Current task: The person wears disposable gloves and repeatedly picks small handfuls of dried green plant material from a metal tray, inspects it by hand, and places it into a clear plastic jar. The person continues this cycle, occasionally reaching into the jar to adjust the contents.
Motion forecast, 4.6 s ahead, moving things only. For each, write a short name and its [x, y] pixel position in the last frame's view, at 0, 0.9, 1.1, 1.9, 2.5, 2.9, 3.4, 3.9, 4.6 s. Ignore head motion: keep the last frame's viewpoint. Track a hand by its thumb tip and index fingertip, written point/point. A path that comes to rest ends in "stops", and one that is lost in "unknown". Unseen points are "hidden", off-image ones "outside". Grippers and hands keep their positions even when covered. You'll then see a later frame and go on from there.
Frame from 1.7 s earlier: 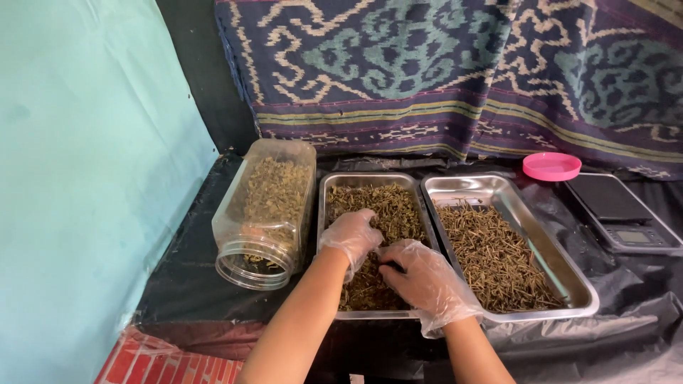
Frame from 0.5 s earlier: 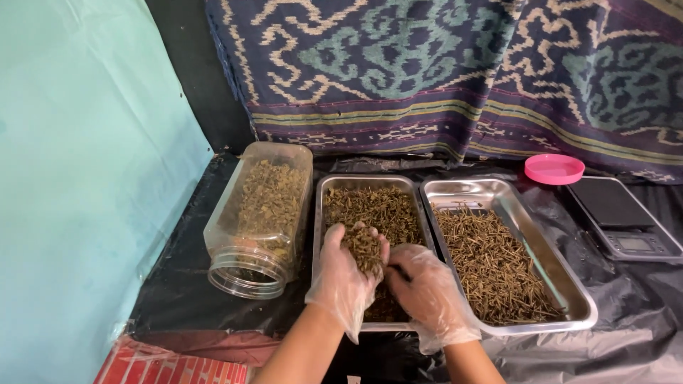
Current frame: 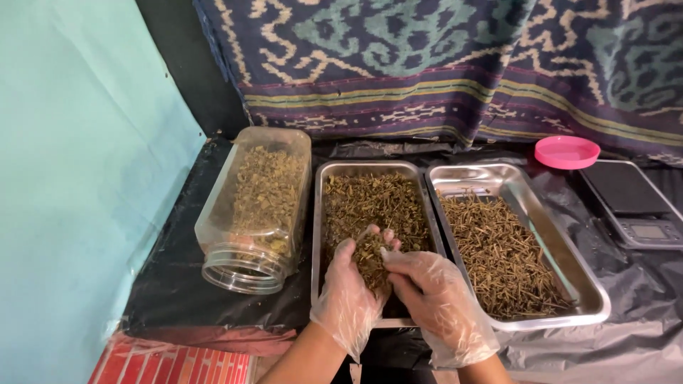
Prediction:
handful of dried green leaves: [371, 262] [381, 263] [383, 263] [382, 264] [382, 268] [387, 265] [388, 265] [385, 267] [376, 269]
left hand: [354, 240]/[374, 232] [378, 246]/[379, 230] [373, 238]/[382, 228] [362, 239]/[385, 239] [368, 238]/[380, 240] [368, 239]/[396, 238] [369, 240]/[396, 237] [368, 238]/[390, 238] [363, 240]/[389, 244]
right hand: [390, 279]/[384, 263] [457, 256]/[461, 234] [415, 255]/[405, 231] [403, 258]/[391, 238] [396, 247]/[384, 233] [427, 235]/[412, 227] [421, 255]/[409, 227] [412, 242]/[397, 239] [396, 286]/[381, 245]

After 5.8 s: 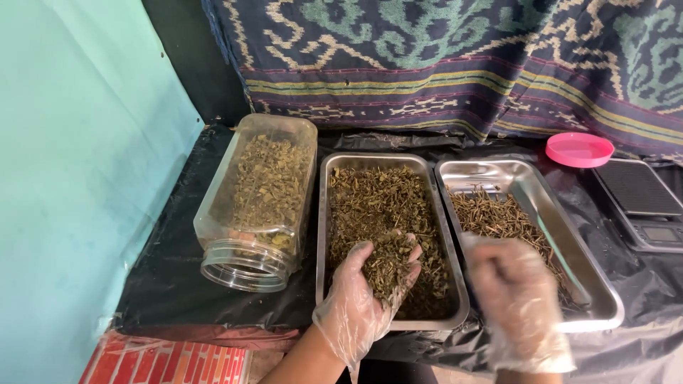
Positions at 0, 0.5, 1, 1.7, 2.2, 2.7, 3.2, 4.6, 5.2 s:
left hand: [371, 241]/[399, 236] [374, 240]/[388, 246] [373, 240]/[397, 244] [373, 239]/[395, 243] [374, 243]/[395, 242] [380, 243]/[406, 234] [376, 242]/[397, 243] [377, 245]/[385, 243] [378, 243]/[395, 241]
right hand: [464, 259]/[460, 256] [414, 275]/[404, 243] [421, 265]/[419, 250] [418, 278]/[412, 252] [422, 270]/[419, 261] [475, 255]/[484, 237] [418, 268]/[401, 233] [412, 269]/[410, 262] [454, 266]/[454, 234]

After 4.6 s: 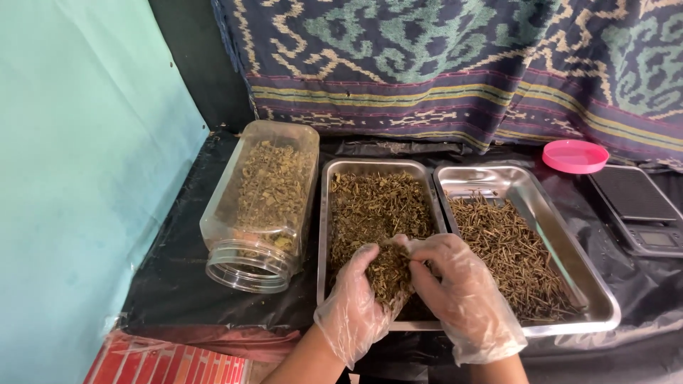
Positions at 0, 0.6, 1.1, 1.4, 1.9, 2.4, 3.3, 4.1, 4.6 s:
left hand: [380, 246]/[387, 244] [380, 244]/[397, 241] [374, 244]/[396, 251] [374, 245]/[399, 239] [376, 245]/[399, 242] [377, 244]/[397, 244] [373, 245]/[401, 240] [377, 244]/[399, 240] [374, 244]/[393, 246]
right hand: [414, 268]/[412, 261] [454, 264]/[454, 233] [406, 277]/[402, 256] [397, 283]/[393, 264] [454, 276]/[456, 257] [429, 283]/[423, 250] [415, 277]/[416, 269] [442, 275]/[438, 255] [396, 285]/[392, 274]

